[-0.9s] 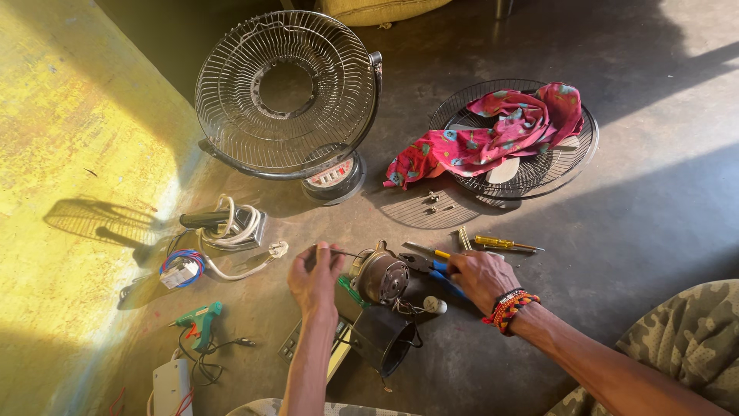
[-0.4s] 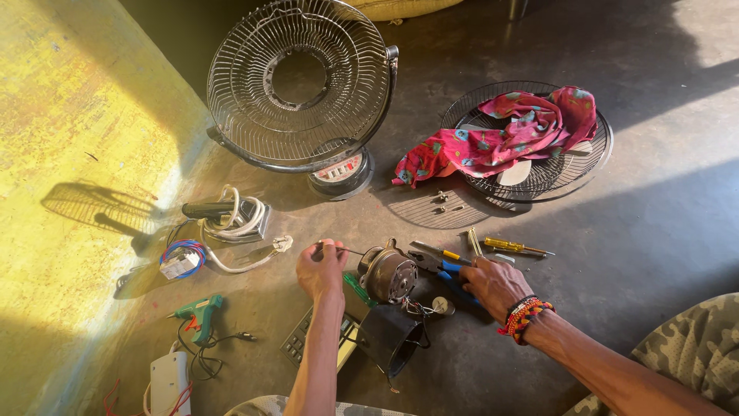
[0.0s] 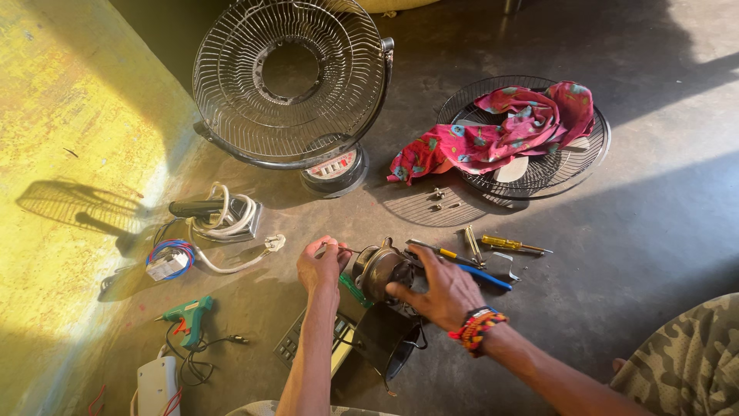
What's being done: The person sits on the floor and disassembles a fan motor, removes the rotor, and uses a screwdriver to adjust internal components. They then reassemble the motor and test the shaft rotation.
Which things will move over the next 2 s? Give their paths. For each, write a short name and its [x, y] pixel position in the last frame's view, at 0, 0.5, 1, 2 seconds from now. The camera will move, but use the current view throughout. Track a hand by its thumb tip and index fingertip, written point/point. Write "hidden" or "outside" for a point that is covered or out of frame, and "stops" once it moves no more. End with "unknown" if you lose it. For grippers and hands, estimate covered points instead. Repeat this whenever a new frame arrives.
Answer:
metal fan motor with shaft: [385, 274] [383, 271] [386, 266] [410, 263]
left hand: [333, 241]/[331, 236] [333, 249]/[331, 250] [341, 252]/[340, 249] [377, 223]/[370, 221]
right hand: [392, 290]/[416, 248] [365, 301]/[402, 229] [370, 294]/[385, 226] [425, 277]/[424, 228]

